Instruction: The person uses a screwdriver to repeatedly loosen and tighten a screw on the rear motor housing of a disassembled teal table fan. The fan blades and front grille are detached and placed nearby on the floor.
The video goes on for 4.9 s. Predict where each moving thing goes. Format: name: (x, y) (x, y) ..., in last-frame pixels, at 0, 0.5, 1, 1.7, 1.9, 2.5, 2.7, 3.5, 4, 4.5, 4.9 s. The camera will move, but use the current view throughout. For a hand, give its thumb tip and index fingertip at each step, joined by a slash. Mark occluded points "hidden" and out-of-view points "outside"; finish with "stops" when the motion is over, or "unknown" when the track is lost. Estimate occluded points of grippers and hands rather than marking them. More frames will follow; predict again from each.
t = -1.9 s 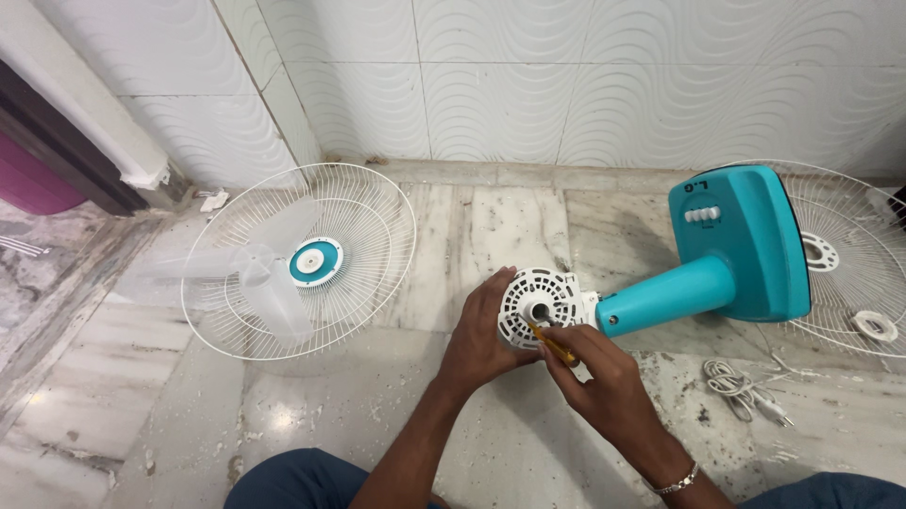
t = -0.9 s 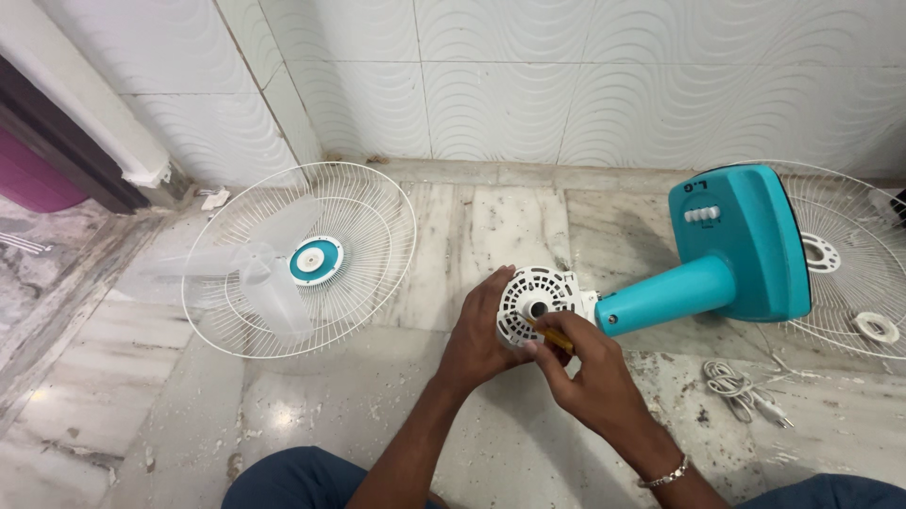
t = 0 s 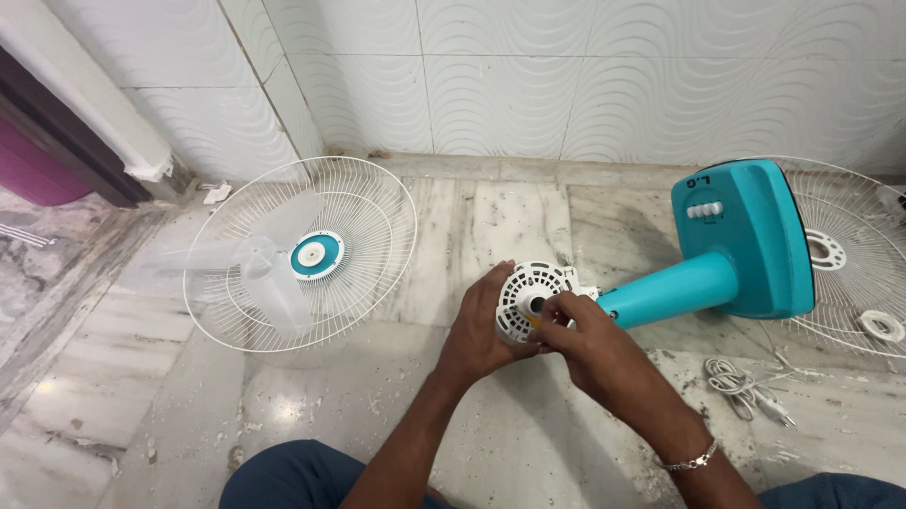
yellow-handled screwdriver: (537, 322) (545, 314) (572, 321) (557, 327) (554, 327) (541, 317) (543, 314) (548, 303) (549, 323) (547, 326) (542, 324)
right hand: (557, 345)/(529, 326) (552, 332)/(542, 310) (568, 331)/(580, 314) (550, 337)/(558, 320) (549, 339)/(556, 319) (543, 334)/(546, 315) (556, 343)/(527, 313) (567, 327)/(543, 305) (552, 337)/(556, 315) (549, 343)/(553, 321) (543, 340)/(550, 321)

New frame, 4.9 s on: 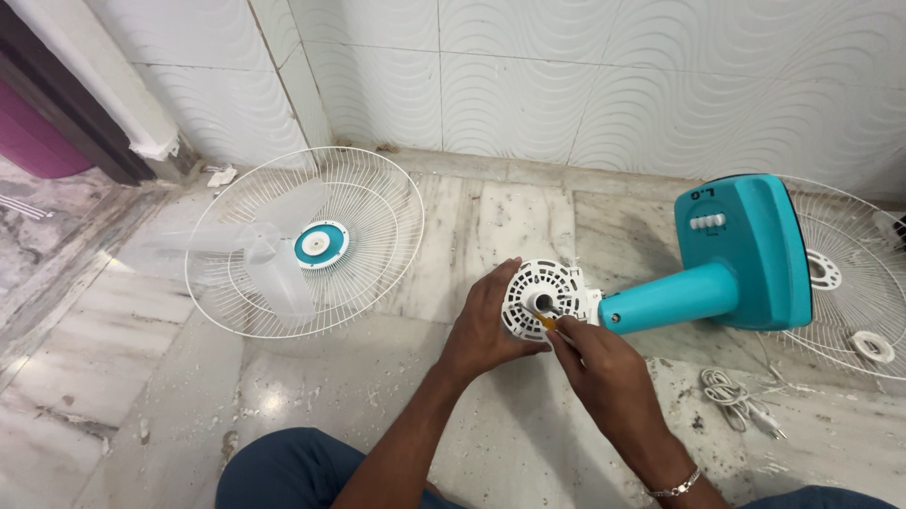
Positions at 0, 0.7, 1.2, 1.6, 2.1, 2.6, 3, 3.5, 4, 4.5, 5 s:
yellow-handled screwdriver: (553, 327) (550, 319) (548, 314) (581, 333) (585, 332) (587, 291) (596, 306) (601, 307) (603, 309) (607, 315) (617, 315)
right hand: (553, 343)/(561, 324) (549, 336)/(534, 320) (574, 335)/(554, 313) (574, 344)/(581, 323) (581, 338)/(584, 324) (576, 301)/(574, 285) (591, 313)/(590, 297) (598, 315)/(595, 299) (599, 319)/(596, 304) (602, 324)/(600, 308) (608, 326)/(613, 304)

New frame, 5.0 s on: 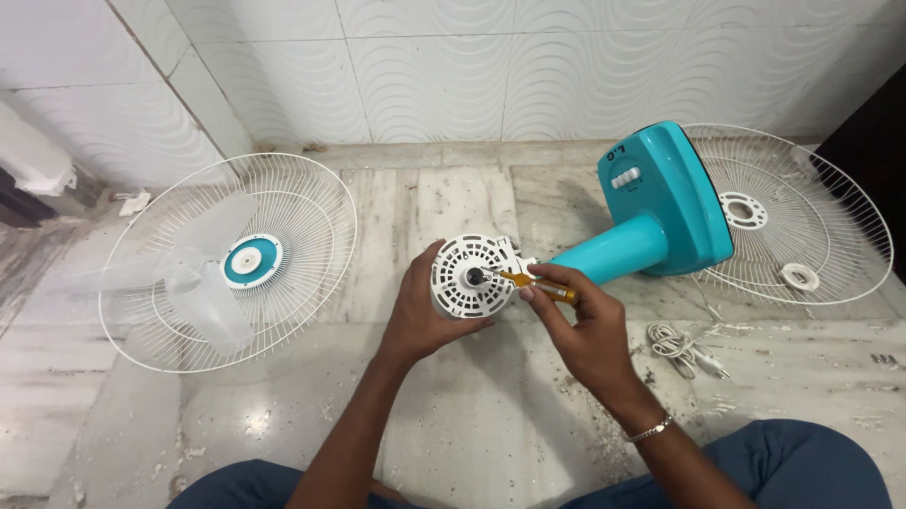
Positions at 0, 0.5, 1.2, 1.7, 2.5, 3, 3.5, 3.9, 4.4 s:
yellow-handled screwdriver: (534, 284) (493, 311) (487, 305) (470, 298) (486, 308) (478, 307) (471, 324) (492, 302) (486, 307)
right hand: (527, 297)/(529, 274) (486, 325)/(489, 300) (478, 312)/(489, 296) (508, 324)/(467, 302) (478, 321)/(484, 296) (470, 318)/(474, 296) (484, 337)/(458, 314) (480, 313)/(485, 287) (477, 316)/(483, 291)

